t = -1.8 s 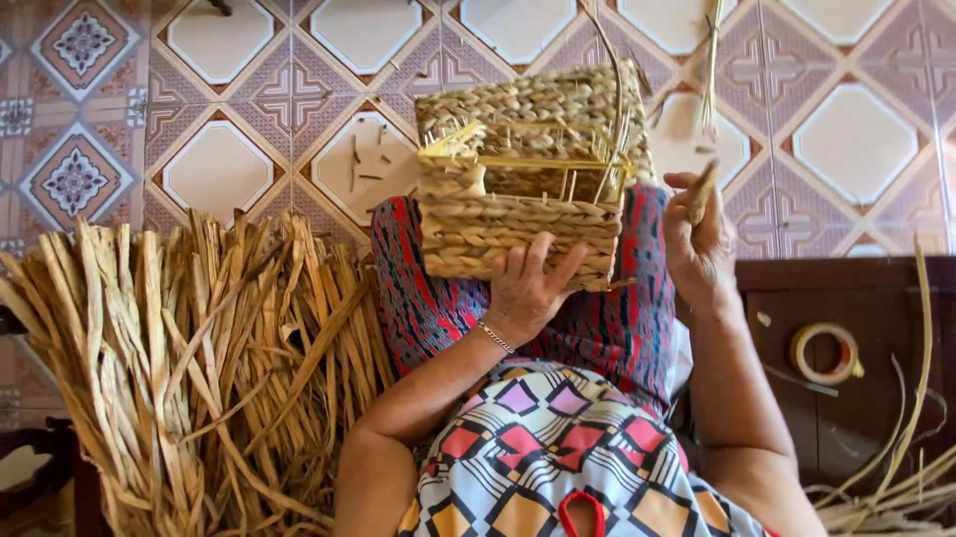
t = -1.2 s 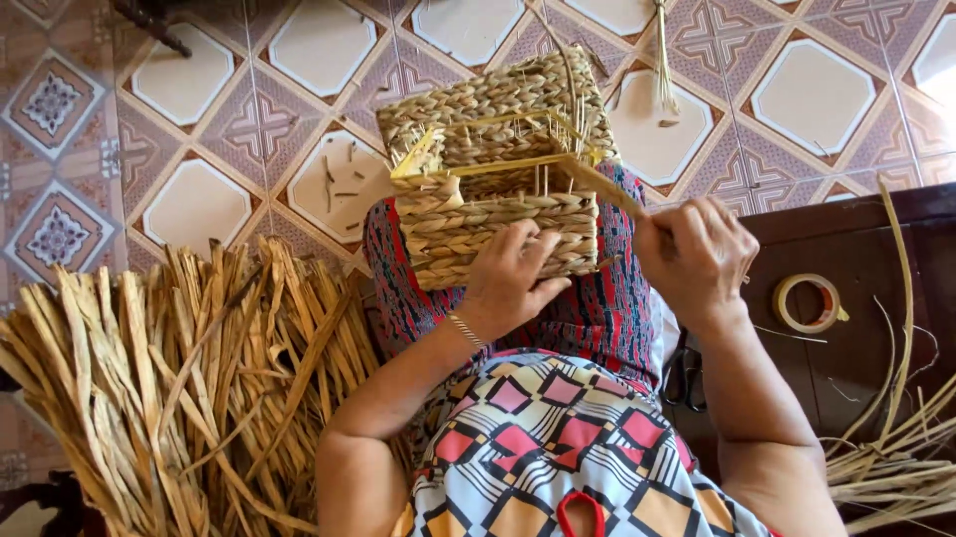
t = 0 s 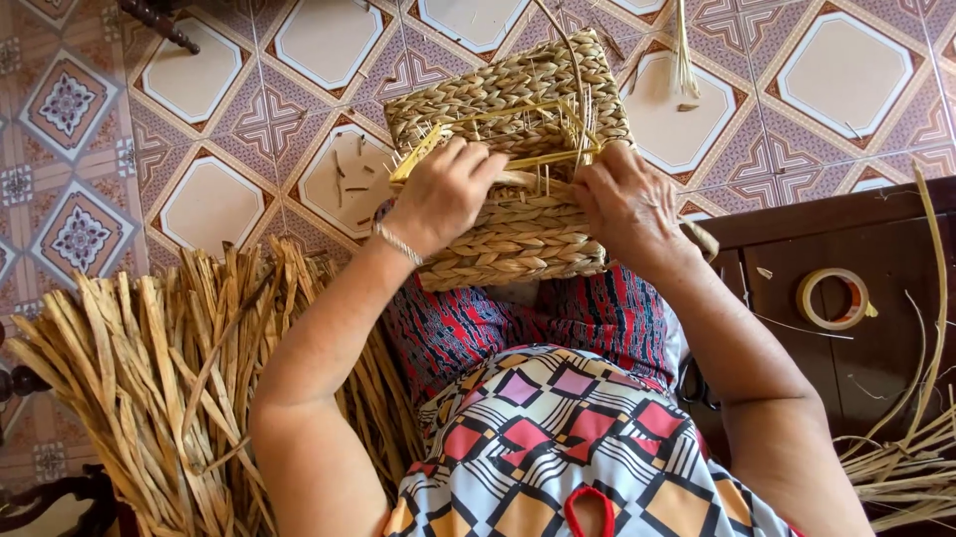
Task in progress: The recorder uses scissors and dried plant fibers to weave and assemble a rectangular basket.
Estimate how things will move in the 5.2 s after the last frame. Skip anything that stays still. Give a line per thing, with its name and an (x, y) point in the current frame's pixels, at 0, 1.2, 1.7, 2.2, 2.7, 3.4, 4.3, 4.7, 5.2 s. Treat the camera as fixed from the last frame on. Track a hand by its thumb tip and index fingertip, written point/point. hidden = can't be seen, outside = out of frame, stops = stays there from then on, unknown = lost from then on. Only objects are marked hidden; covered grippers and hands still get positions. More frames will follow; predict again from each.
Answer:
rectangular woven basket with yellow wire frame: (505, 201) (494, 194) (492, 193) (488, 197) (490, 194) (486, 200) (485, 201) (502, 201) (510, 188)
short dried fiber strand: (590, 194) (607, 192) (609, 173) (597, 180) (620, 190) (621, 187) (618, 216) (596, 203) (617, 194)
left hand: (486, 179)/(507, 162) (550, 194)/(568, 164) (585, 215)/(571, 199) (578, 189)/(567, 182) (575, 175)/(562, 179) (570, 191)/(569, 181) (603, 211)/(575, 196) (554, 233)/(549, 209) (244, 293)/(230, 282)
right hand: (577, 185)/(585, 178) (636, 179)/(648, 185) (630, 157)/(638, 155) (590, 187)/(615, 180) (599, 227)/(625, 198) (652, 185)/(658, 180) (599, 177)/(609, 167) (634, 168)/(637, 157) (682, 124)/(665, 137)

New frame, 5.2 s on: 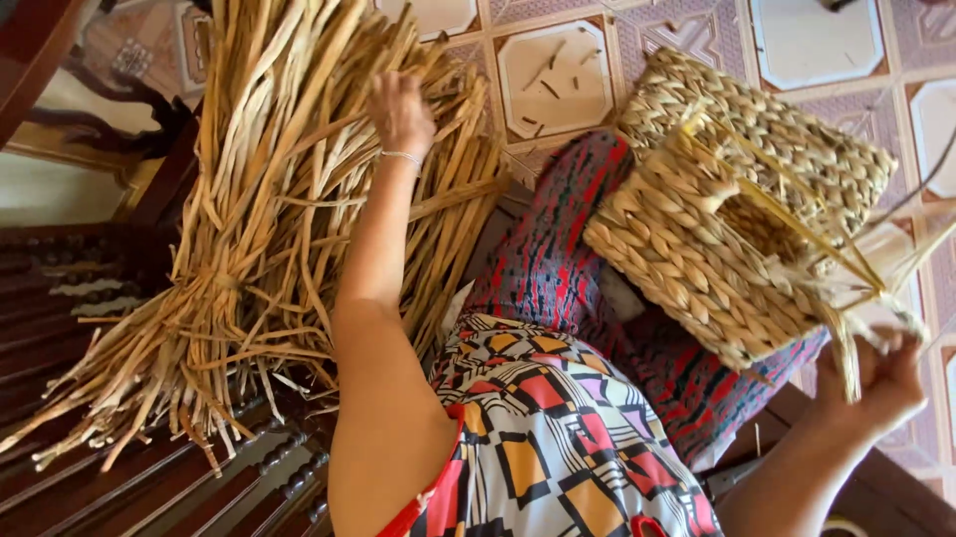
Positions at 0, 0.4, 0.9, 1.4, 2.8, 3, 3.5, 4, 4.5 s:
rectangular woven basket with yellow wire frame: (724, 246) (724, 246) (724, 246) (724, 246) (712, 227) (717, 226) (734, 234) (730, 229) (742, 197)
short dried fiber strand: (844, 351) (838, 343) (838, 343) (838, 343) (838, 343) (838, 343) (843, 354) (835, 307) (828, 264)
long dried fiber strand with pale end: hidden (391, 91) (470, 119) (640, 237) (877, 313) (882, 321) outside (940, 450) outside
left hand: (426, 103)/(426, 83) (383, 107)/(383, 103) (448, 135)/(450, 120) (616, 249)/(626, 241) (798, 273)/(829, 261) (807, 282)/(826, 265) (807, 298)/(854, 280) (835, 310)/(867, 286) (821, 197)/(842, 182)
right hand: (929, 342)/(899, 336) (928, 377)/(922, 377) outside (815, 331)/(805, 298) (845, 302)/(843, 292) (836, 303)/(843, 294) (847, 359)/(883, 338) (825, 294)/(813, 291) (844, 252)/(817, 257)

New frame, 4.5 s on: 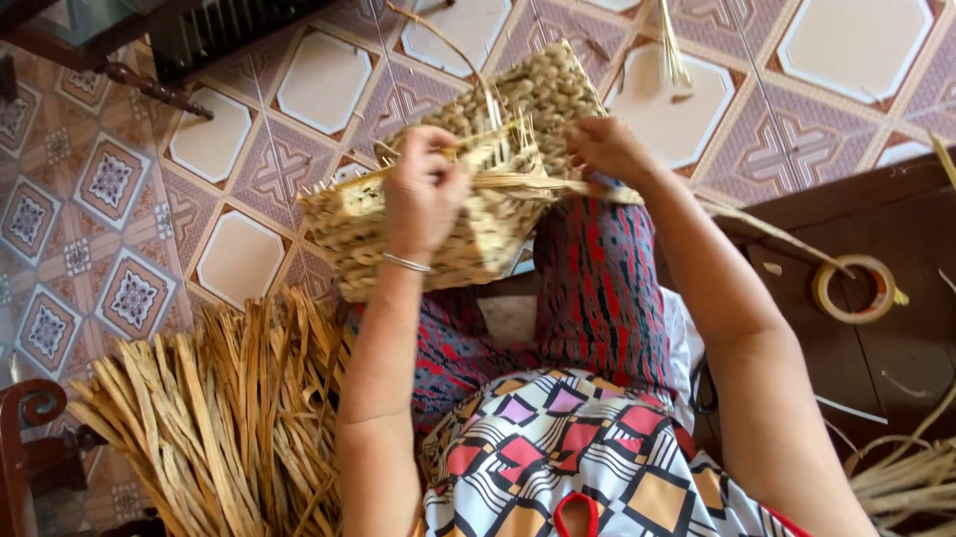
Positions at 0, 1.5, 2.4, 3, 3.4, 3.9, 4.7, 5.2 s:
rectangular woven basket with yellow wire frame: (426, 209) (484, 180) (485, 172) (483, 169) (462, 182) (471, 184) (471, 184) (486, 176)
long dried fiber strand with pale end: (695, 206) (529, 253) (578, 242) (569, 246) (471, 216) (469, 223) (469, 223) (519, 201)
long dried fiber strand with dark tip: hidden (324, 321) (324, 321) (324, 321) (324, 321) (311, 312) (464, 223) (494, 210)
left hand: (461, 158)/(454, 142) (381, 225)/(382, 210) (402, 220)/(394, 208) (393, 196)/(371, 177) (395, 201)/(358, 182) (327, 293)/(317, 289) (443, 269)/(445, 265) (402, 209)/(393, 206)
right hand: (566, 129)/(568, 143) (472, 194)/(478, 180) (415, 199)/(431, 195) (418, 210)/(436, 206) (486, 228)/(487, 208) (457, 222)/(448, 207) (540, 132)/(541, 137) (616, 34)/(607, 31)

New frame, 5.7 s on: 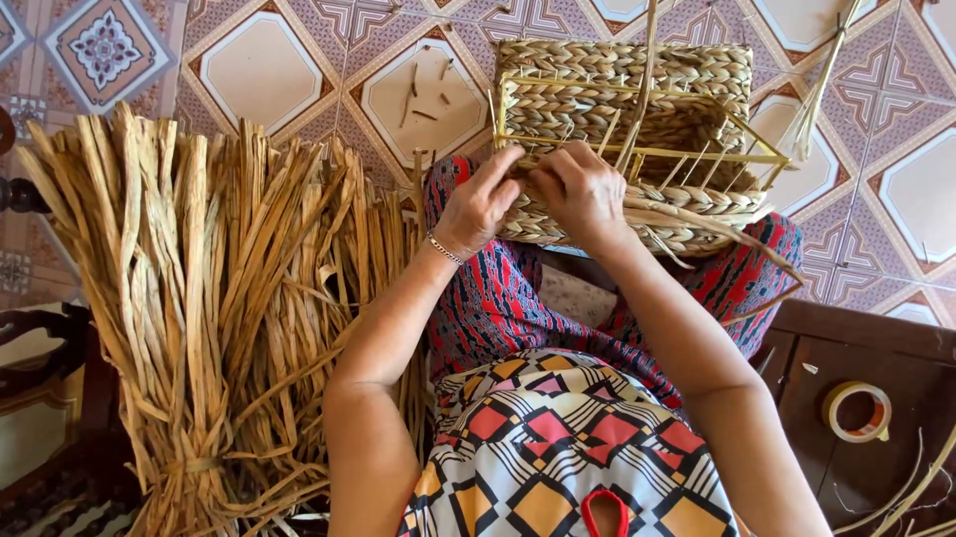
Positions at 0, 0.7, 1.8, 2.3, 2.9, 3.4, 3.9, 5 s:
long dried fiber strand with pale end: (665, 218) (672, 213) (693, 210) (640, 215) hidden hidden hidden hidden
long dried fiber strand with dark tip: (695, 219) (726, 177) (719, 208) (704, 204) (694, 197) (738, 203) (697, 184) (707, 200)
left hand: (513, 178)/(515, 174) (531, 150)/(535, 148) (534, 175)/(525, 180) (551, 146)/(547, 114) (571, 161)/(570, 161) (553, 178)/(575, 160) (584, 183)/(569, 170) (582, 162)/(581, 163)
right hand: (536, 169)/(546, 167) (566, 209)/(579, 190) (563, 164)/(603, 158) (701, 227)/(716, 224) (620, 229)/(622, 213) (606, 182)/(621, 180) (613, 165)/(628, 162) (609, 214)/(622, 202)

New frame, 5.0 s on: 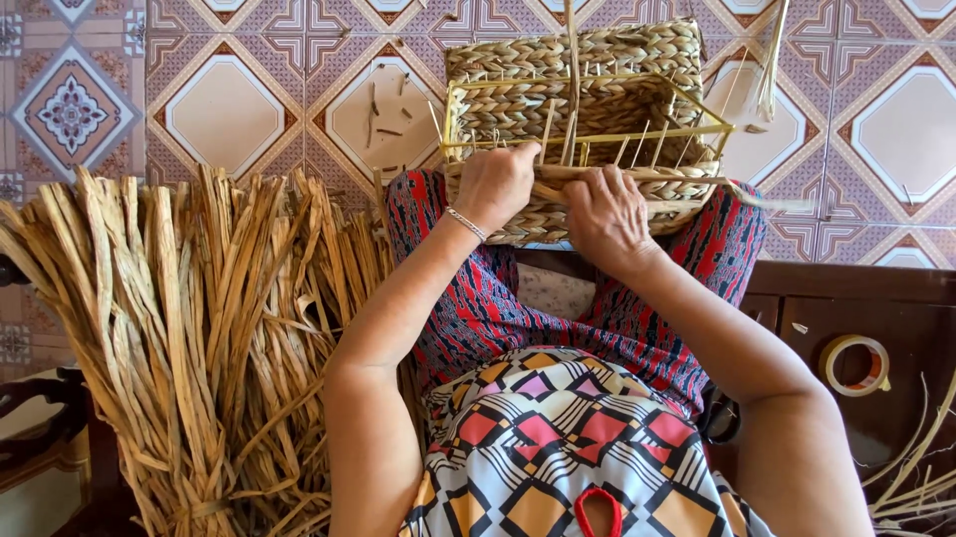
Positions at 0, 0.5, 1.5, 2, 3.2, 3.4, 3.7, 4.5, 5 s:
long dried fiber strand with dark tip: (657, 176) (631, 181) (687, 196) (686, 201) (663, 182) (627, 232) (636, 226) (657, 218) (680, 244)
left hand: (535, 156)/(535, 157) (544, 206)/(544, 180) (540, 151)/(534, 137) (536, 156)/(538, 154) (542, 180)/(560, 167) (562, 198)/(551, 180) (562, 174)/(562, 158) (554, 150)/(566, 113) (535, 179)/(571, 149)
right hand: (568, 203)/(577, 190) (568, 160)/(564, 158) (631, 199)/(647, 189) (766, 204)/(783, 207) (607, 158)/(626, 159) (607, 121)/(629, 135) (621, 156)/(646, 160) (706, 196)/(733, 211) (612, 251)/(633, 194)

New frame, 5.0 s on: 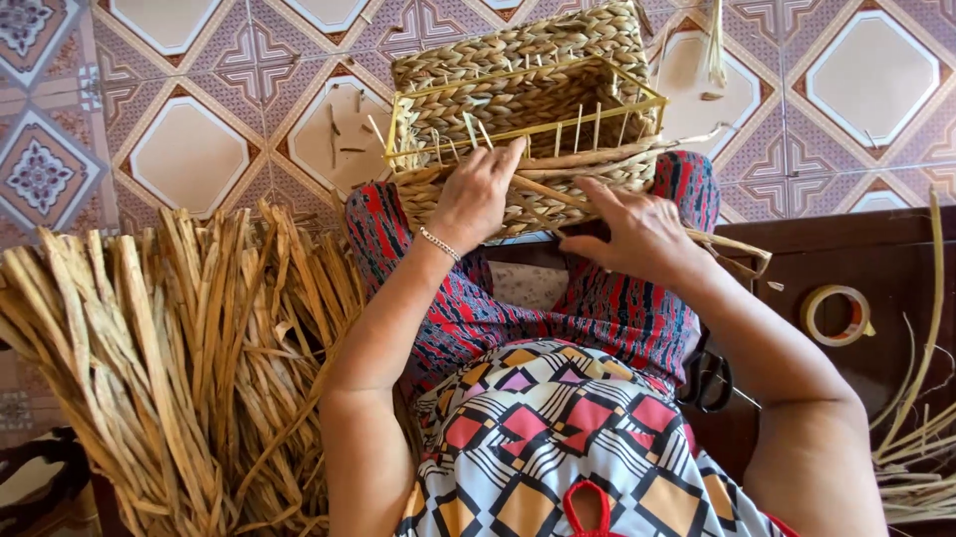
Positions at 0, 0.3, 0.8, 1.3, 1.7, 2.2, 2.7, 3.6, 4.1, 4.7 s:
rectangular woven basket with yellow wire frame: (523, 154) (525, 154) (527, 155) (526, 139) (526, 121) (536, 123) (533, 129) (519, 112) (520, 124) (511, 135)
long dried fiber strand with dark tip: (642, 219) (611, 211) (691, 160) (520, 118) (495, 72) (495, 42) (567, 203) (507, 83) (567, 50) (556, 59)
left hand: (494, 175)/(524, 140) (506, 179)/(528, 157) (512, 187)/(528, 158) (491, 175)/(505, 163) (458, 90)/(463, 71) (502, 134)/(531, 125) (484, 103)/(481, 109) (462, 12)/(442, 67) (537, 131)/(544, 129) (547, 113)/(568, 116)
right hand: (574, 237)/(586, 177) (574, 212)/(577, 193) (600, 175)/(602, 175) (519, 171)/(520, 153) (519, 160)/(512, 135) (541, 159)/(516, 124) (516, 156)/(506, 134) (511, 156)/(497, 124) (531, 160)/(517, 131) (556, 134)/(554, 111)

